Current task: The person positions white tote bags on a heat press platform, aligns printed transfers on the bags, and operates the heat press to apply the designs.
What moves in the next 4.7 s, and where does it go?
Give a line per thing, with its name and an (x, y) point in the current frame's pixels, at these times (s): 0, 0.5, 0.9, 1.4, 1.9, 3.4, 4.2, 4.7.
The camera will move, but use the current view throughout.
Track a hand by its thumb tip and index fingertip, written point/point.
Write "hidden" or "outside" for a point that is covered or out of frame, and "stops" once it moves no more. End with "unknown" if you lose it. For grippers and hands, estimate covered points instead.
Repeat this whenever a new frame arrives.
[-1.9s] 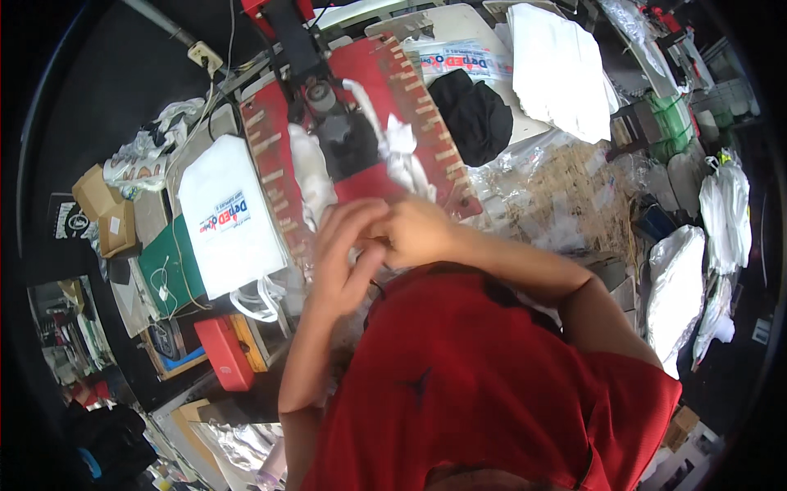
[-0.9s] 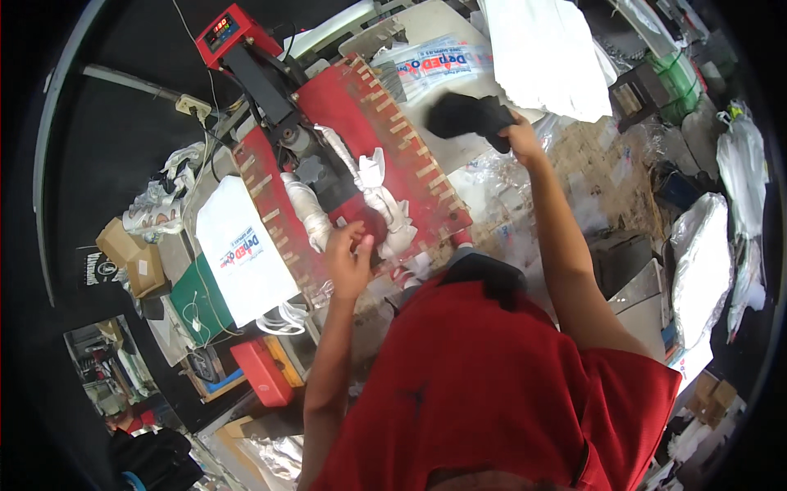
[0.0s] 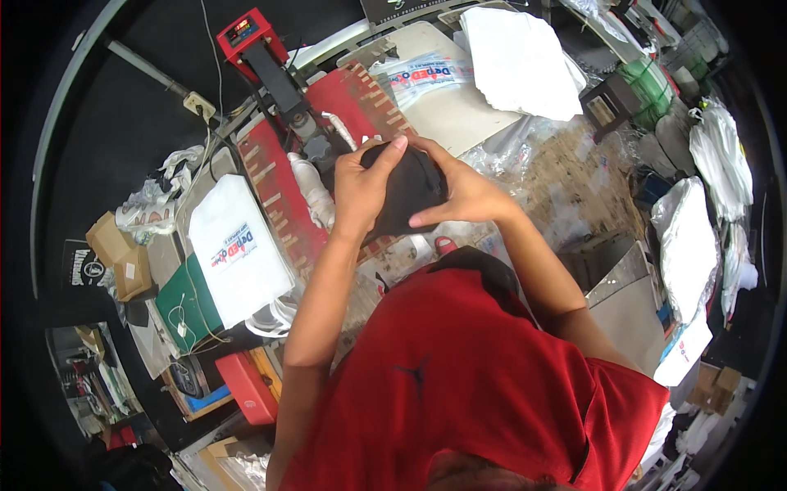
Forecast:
black cloth: (403, 188) (418, 219) (384, 189) (398, 192) (376, 185) (415, 168) (434, 121) (448, 119)
left hand: (398, 141)/(403, 148) (403, 193)/(398, 187) (340, 172)/(359, 167) (394, 181)/(381, 167) (332, 175)/(350, 161) (395, 162)/(398, 155) (325, 206)/(338, 201) (304, 184)/(289, 186)
right hand: (419, 215)/(410, 138) (413, 174)/(404, 160) (406, 233)/(399, 158) (429, 211)/(395, 159) (399, 158)/(390, 159) (409, 199)/(409, 141) (427, 131)/(439, 114) (440, 109)/(453, 94)

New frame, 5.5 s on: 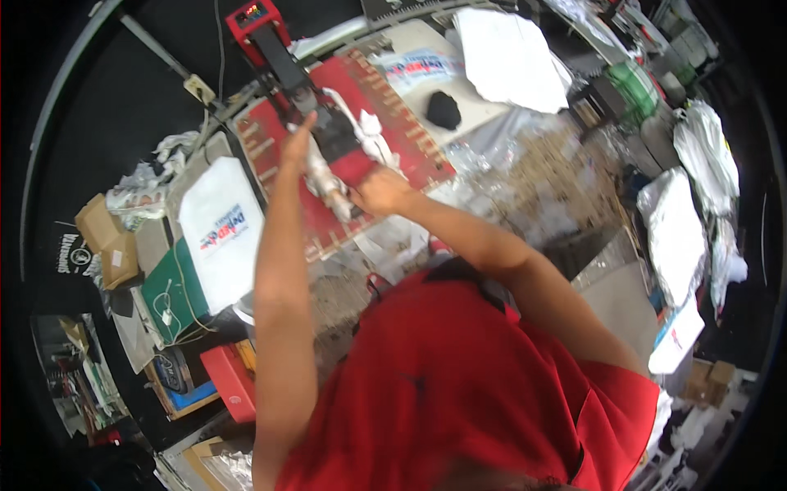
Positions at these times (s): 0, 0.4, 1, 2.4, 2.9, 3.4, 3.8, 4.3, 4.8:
black cloth: (443, 110) (439, 121) (436, 131) hidden (329, 172) (330, 159) (318, 150) (326, 155) (360, 158)
red heat press platen with handle: (342, 153) (343, 143) (292, 89) stops
white tote bag with printed logo: hidden hidden hidden (374, 199) (360, 185) (345, 173) (341, 169) (350, 171) (359, 181)
left hand: (314, 115)/(309, 132) (272, 137)/(289, 157) (397, 292)/(400, 290) (376, 219)/(348, 196) (381, 220)/(359, 206) (381, 219)/(359, 203) (381, 218)/(358, 204) (375, 218)/(356, 203) (378, 231)/(351, 207)
right hand: (355, 195)/(375, 197) (407, 97)/(402, 101) (441, 140)/(445, 120) (319, 168)/(310, 153) (323, 175)/(312, 166) (323, 167)/(316, 158) (310, 157)/(309, 150) (320, 153)/(319, 146) (361, 151)/(356, 149)

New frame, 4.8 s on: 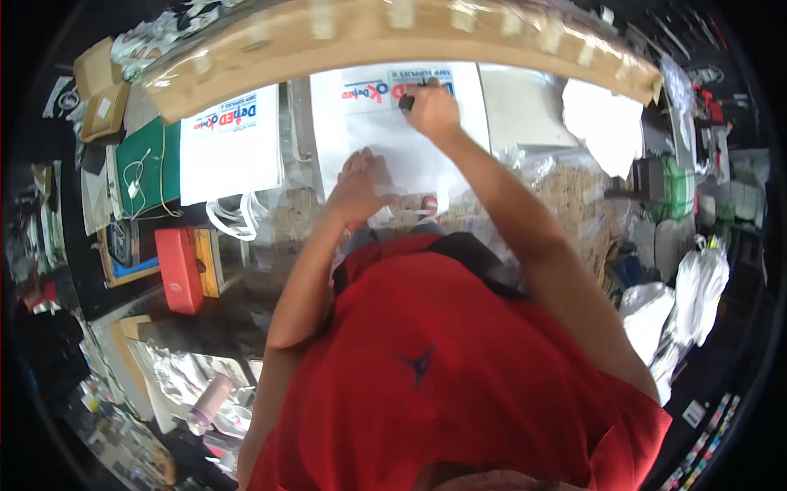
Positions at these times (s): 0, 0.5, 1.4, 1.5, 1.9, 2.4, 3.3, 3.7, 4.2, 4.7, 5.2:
black cloth: (407, 103) (405, 103) (402, 103) (360, 105) (353, 91) (345, 74) (349, 78) (388, 69) (533, 167) (522, 124) (509, 160)
white tote bag with printed logo: (400, 135) (401, 129) (402, 131) (404, 137) (397, 130) (399, 128) (399, 119) stops
left hand: (395, 199)/(376, 157) (394, 201)/(379, 157) (395, 203)/(378, 162) (394, 203)/(376, 163) (394, 195)/(373, 156) (365, 136)/(337, 110) (351, 128)/(345, 107) (350, 134)/(343, 112) (335, 187)/(323, 175) (339, 175)/(309, 175) (337, 178)/(311, 181)
right hand: (416, 102)/(411, 96) (451, 67)/(446, 53) (407, 104)/(401, 98) (373, 102)/(369, 96) (426, 67)/(424, 59) (339, 69)/(337, 58) (350, 96)/(353, 79) (382, 84)/(386, 64) (548, 152)/(538, 155) (520, 121)/(528, 113) (510, 157)/(503, 153)

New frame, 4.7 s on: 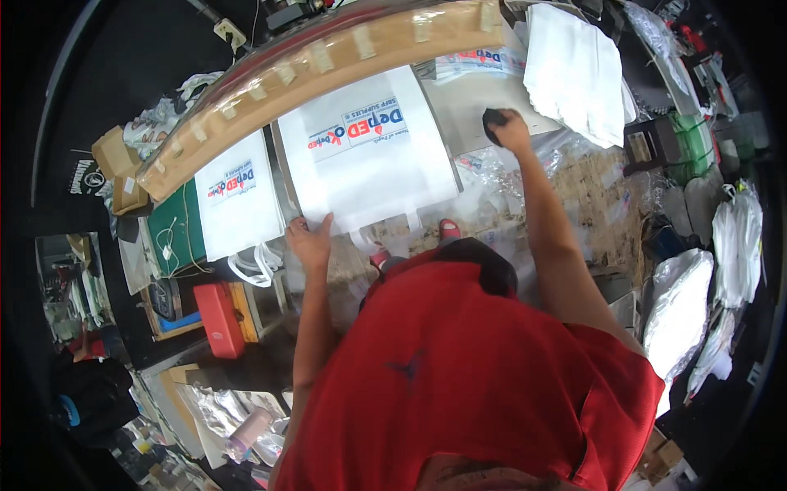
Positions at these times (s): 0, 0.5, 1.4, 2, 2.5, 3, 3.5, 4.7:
black cloth: (494, 125) (489, 165) (482, 113) stops
white tote bag with printed logo: (365, 150) (368, 154) (362, 162) (272, 179) (248, 188) (242, 189) (246, 184) (236, 191)
left hand: (328, 216)/(303, 221) (327, 219)/(306, 226) (311, 224)/(304, 231) (240, 238)/(242, 242) (243, 249)/(246, 254) (238, 244)/(238, 255) (243, 239)/(248, 251) (515, 186)/(513, 184)
right hand: (490, 123)/(498, 112) (489, 162)/(484, 160) (445, 157)/(451, 144) (321, 200)/(330, 197) (296, 195)/(301, 191) (285, 192)/(295, 183) (270, 188)/(284, 182) (583, 119)/(593, 120)

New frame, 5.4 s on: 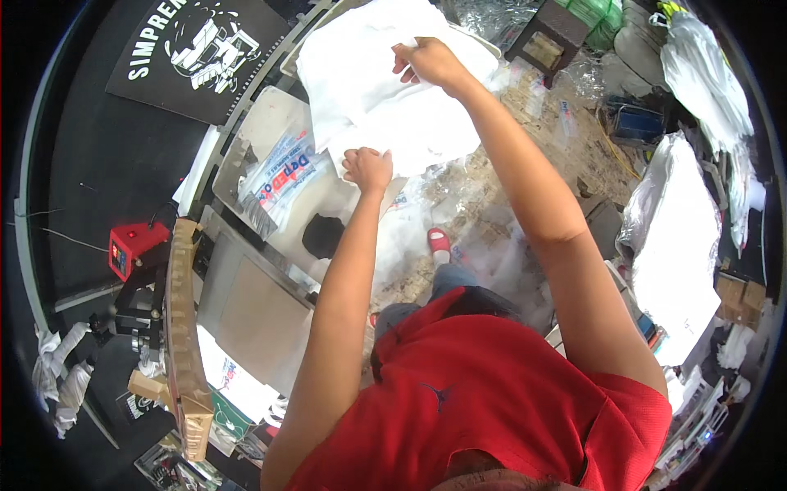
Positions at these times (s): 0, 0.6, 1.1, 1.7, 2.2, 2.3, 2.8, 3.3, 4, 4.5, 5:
plain white tote bag: (387, 86) (383, 89) (387, 98) (405, 133) (409, 147) (410, 171) (336, 269) (273, 326) (274, 328) (266, 335) (267, 327)
left hand: (388, 151)/(366, 149) (390, 154)/(368, 146) (420, 218)/(426, 211) (420, 250)/(401, 228) (368, 209)/(367, 205) (387, 240)/(384, 236) (325, 348)/(324, 343) (270, 367)/(275, 363) (276, 360)/(281, 372) (300, 377)/(269, 375) (306, 380)/(273, 374)
right hand: (397, 50)/(400, 60) (396, 61)/(390, 69) (403, 103)/(407, 113) (427, 191)/(432, 178) (478, 188)/(482, 178) (473, 214)/(470, 203) (405, 269)/(402, 258) (293, 302)/(295, 283) (363, 375)/(345, 371) (329, 361)/(325, 354) (337, 323)/(327, 313)

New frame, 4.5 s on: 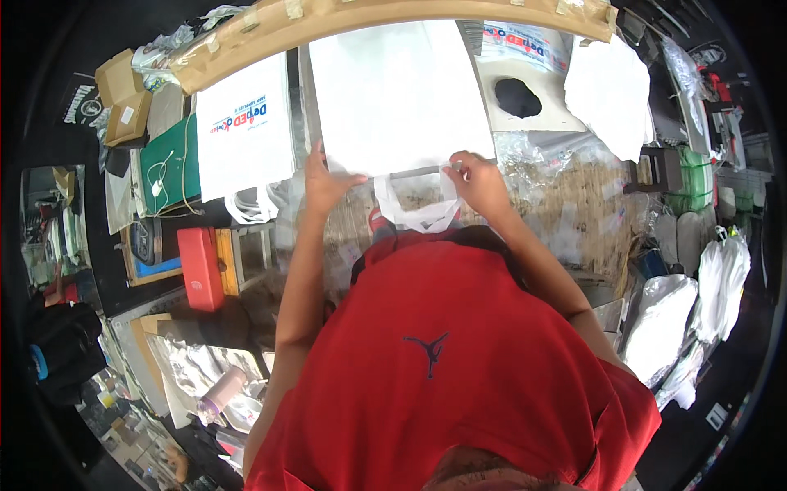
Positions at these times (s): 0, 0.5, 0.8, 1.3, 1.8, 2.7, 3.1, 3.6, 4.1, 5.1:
plain white tote bag: (396, 98) (392, 97) (393, 96) (389, 96) (310, 138) (401, 115) (401, 112) (401, 106) (400, 108) (417, 121)
left hand: (358, 172)/(318, 144) (356, 183)/(323, 147) (358, 176)/(327, 147) (325, 155)/(319, 153) (399, 171)/(404, 158) (406, 224)/(409, 214) (332, 179)/(320, 182) (333, 153)/(321, 155) (329, 154)/(320, 158) (372, 152)/(357, 114)
right hand: (451, 172)/(456, 163) (468, 156)/(473, 138) (435, 144)/(442, 127) (432, 181)/(431, 180) (406, 175)/(382, 164) (465, 97)/(470, 86) (464, 102)/(478, 91) (471, 119)/(478, 97) (476, 118)/(483, 105) (520, 59)/(523, 53)

